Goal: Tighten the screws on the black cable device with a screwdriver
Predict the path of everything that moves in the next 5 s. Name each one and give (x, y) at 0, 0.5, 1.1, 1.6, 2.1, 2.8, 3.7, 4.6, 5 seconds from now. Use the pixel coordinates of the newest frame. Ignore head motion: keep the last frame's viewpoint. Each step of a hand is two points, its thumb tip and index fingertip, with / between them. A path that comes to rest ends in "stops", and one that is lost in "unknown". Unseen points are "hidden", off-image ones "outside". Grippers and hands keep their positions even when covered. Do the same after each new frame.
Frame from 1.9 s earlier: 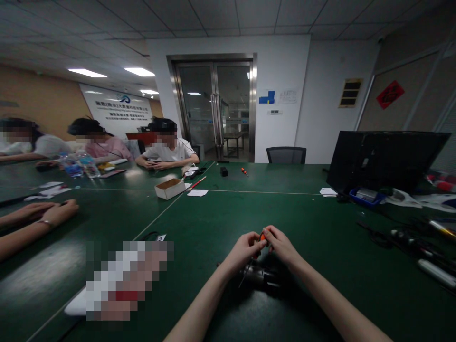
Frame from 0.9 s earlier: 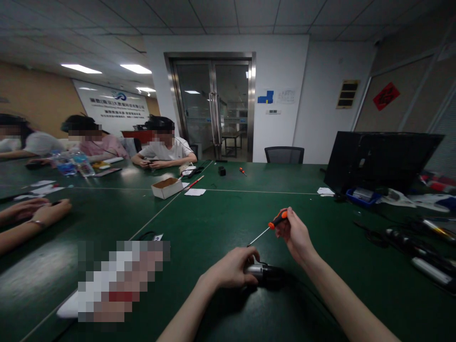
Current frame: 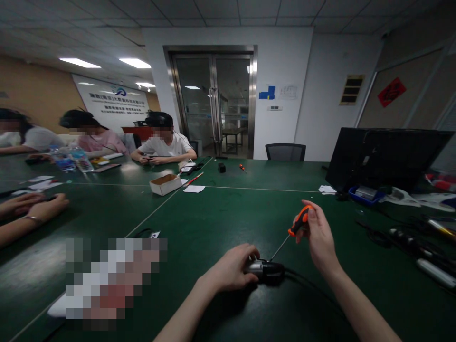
orange and black screwdriver: (292, 232) (280, 225) (281, 241) (276, 245) (272, 246) stops
left hand: (257, 283)/(259, 263) (261, 284)/(269, 262) (263, 282)/(269, 267) (261, 287)/(268, 276) (262, 285)/(269, 276) (263, 285)/(270, 277) (263, 279)/(264, 277) (261, 276)/(265, 272) (262, 272)/(267, 269)
right hand: (310, 206)/(302, 204) (289, 208)/(292, 204) (280, 242)/(288, 222) (279, 247)/(288, 224) (274, 249)/(277, 224) (274, 249)/(275, 225) (271, 254)/(267, 236) (268, 250)/(266, 232) (270, 251)/(266, 229)

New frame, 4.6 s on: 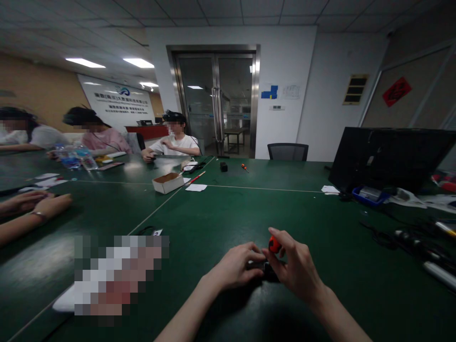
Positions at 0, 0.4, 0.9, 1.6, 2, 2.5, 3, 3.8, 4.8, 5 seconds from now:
left hand: (262, 275)/(266, 271) (263, 271)/(268, 268) (264, 265)/(270, 266) (260, 264)/(262, 271) stops

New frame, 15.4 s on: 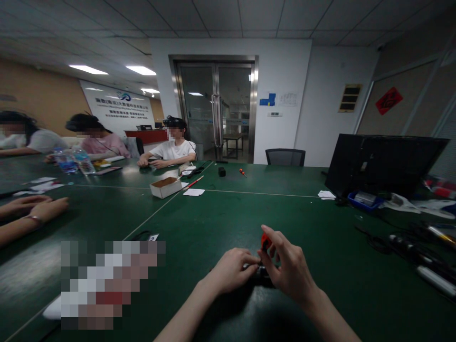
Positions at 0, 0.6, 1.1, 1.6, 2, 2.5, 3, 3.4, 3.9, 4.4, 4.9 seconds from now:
orange and black screwdriver: (264, 247) (261, 246) (266, 246) (267, 249) (262, 250) (263, 247) (265, 247) (265, 246) (266, 249) (273, 251) (275, 252)
black cable device: (260, 273) (260, 273) (262, 273) (262, 271) (261, 272) (262, 272) (261, 272) (260, 273) (262, 273) (270, 280) (270, 278)
left hand: (257, 266)/(258, 277) (256, 266)/(257, 277) (255, 266)/(264, 270) (256, 265)/(259, 274) (255, 266)/(256, 275) (258, 266)/(259, 276) (257, 267)/(261, 272) (255, 270)/(262, 274) (256, 282)/(264, 275) (262, 290)/(271, 281) (262, 286)/(268, 282)
right hand: (265, 250)/(261, 228) (264, 249)/(255, 229) (263, 243)/(267, 237) (270, 248)/(262, 243) (254, 258)/(257, 251) (262, 251)/(255, 242) (267, 249)/(260, 242) (264, 249)/(265, 244) (265, 249)/(264, 246) (270, 255)/(271, 248) (273, 255)/(272, 250)

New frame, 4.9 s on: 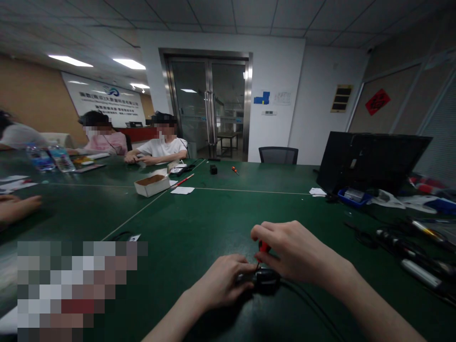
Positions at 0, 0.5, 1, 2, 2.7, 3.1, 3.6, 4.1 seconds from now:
right hand: (259, 254)/(259, 249) (262, 256)/(260, 250) (265, 253)/(261, 247) (265, 263)/(260, 254) (264, 261)/(258, 253) (253, 256)/(262, 250) (258, 254)/(260, 249) (263, 258)/(253, 251)

